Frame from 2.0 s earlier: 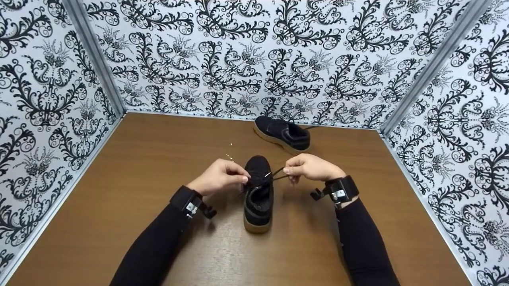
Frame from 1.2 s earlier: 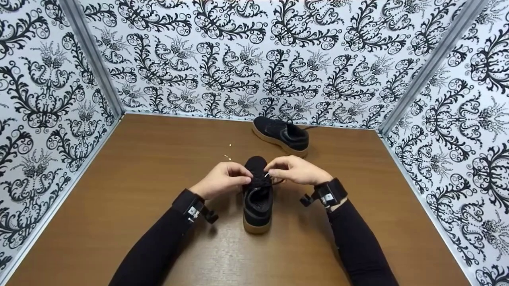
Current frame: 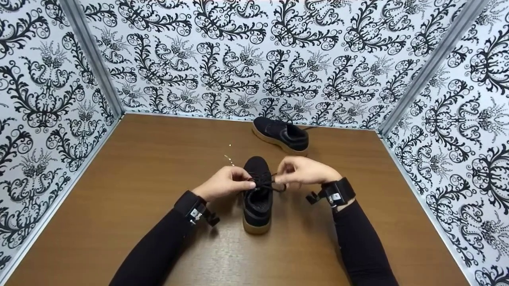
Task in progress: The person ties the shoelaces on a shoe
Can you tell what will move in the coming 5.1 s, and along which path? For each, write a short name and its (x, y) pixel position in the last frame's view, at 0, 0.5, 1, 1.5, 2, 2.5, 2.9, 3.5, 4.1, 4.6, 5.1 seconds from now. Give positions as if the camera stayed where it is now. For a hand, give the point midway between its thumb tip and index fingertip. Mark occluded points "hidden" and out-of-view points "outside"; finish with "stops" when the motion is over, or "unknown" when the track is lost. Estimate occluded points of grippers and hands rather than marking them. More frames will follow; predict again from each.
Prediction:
left hand: (255, 187) (253, 183) (250, 179) (245, 181) (248, 179) (251, 178) (252, 180) (255, 184) (253, 185) (248, 184) (247, 183)
right hand: (278, 182) (277, 178) (284, 183) (292, 186) (281, 185) (274, 187) (282, 185) (280, 184) (285, 183) (289, 183) (291, 184)

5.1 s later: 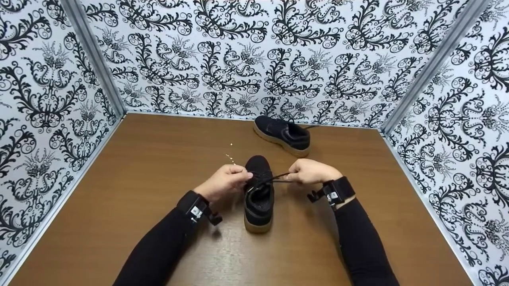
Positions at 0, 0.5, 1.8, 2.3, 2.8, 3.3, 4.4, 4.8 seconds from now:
left hand: (249, 182) (254, 182) (251, 190) (253, 186) (250, 185) (250, 181) (254, 200) (253, 200)
right hand: (293, 183) (279, 182) (281, 183) (288, 186) (292, 187) (289, 184) (276, 199) (273, 200)

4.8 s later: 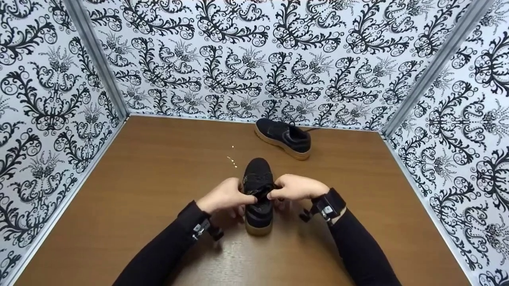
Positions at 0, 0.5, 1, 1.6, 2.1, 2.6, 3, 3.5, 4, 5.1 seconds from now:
black sneaker with tan sole: (258, 196) (252, 191) (224, 171) (192, 163) (166, 161) (152, 159) (150, 162) (147, 162) (145, 161) (137, 158)
left hand: (254, 203) (243, 197) (216, 176) (183, 168) (159, 166) (145, 169) (143, 169) (138, 165) (136, 161) (124, 158)
right hand: (274, 203) (264, 196) (239, 177) (207, 167) (180, 164) (166, 162) (161, 171) (161, 170) (159, 174) (156, 176)

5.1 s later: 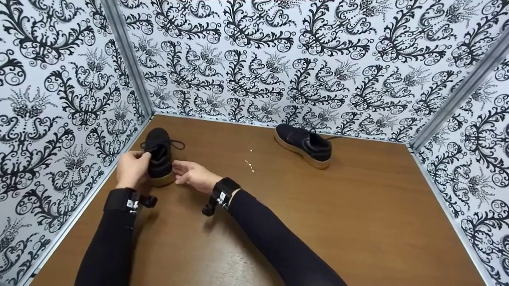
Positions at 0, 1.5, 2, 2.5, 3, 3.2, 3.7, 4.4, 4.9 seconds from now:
black sneaker with tan sole: (303, 145) (303, 145) (303, 145) (302, 144) (301, 149) (299, 151) (298, 152) (282, 166) (278, 178)
left hand: (147, 156) (229, 146) (257, 154) (268, 157) (271, 157) (272, 157) (278, 160) (277, 164) (272, 177)
right hand: (175, 175) (309, 131) (327, 137) (324, 139) (317, 148) (313, 153) (312, 155) (296, 166) (292, 180)

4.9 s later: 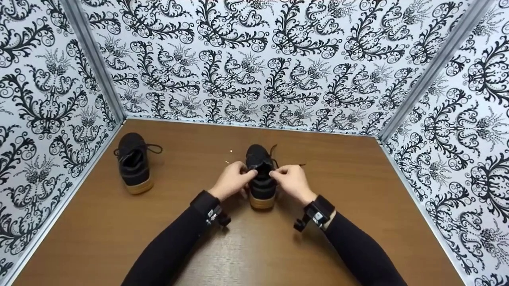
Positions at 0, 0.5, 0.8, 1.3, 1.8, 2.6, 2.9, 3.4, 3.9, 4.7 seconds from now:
black sneaker with tan sole: (260, 176) (259, 190) (258, 195) (258, 203) (258, 209) stops
left hand: (254, 175) (251, 189) (251, 195) (250, 203) (251, 211) (261, 197) (261, 198) (249, 185) (226, 173) (251, 187)
right hand: (273, 177) (271, 191) (272, 198) (272, 207) (275, 214) (267, 201) (266, 198) (277, 186) (293, 172) (269, 192)

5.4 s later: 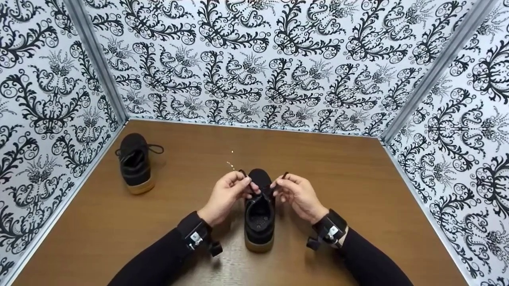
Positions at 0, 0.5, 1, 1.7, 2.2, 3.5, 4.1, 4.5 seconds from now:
left hand: (251, 183) (256, 173) (260, 169) (253, 162) (249, 145) (268, 156) (275, 162) (274, 162)
right hand: (278, 185) (279, 171) (278, 162) (278, 155) (279, 149) (278, 144) stops

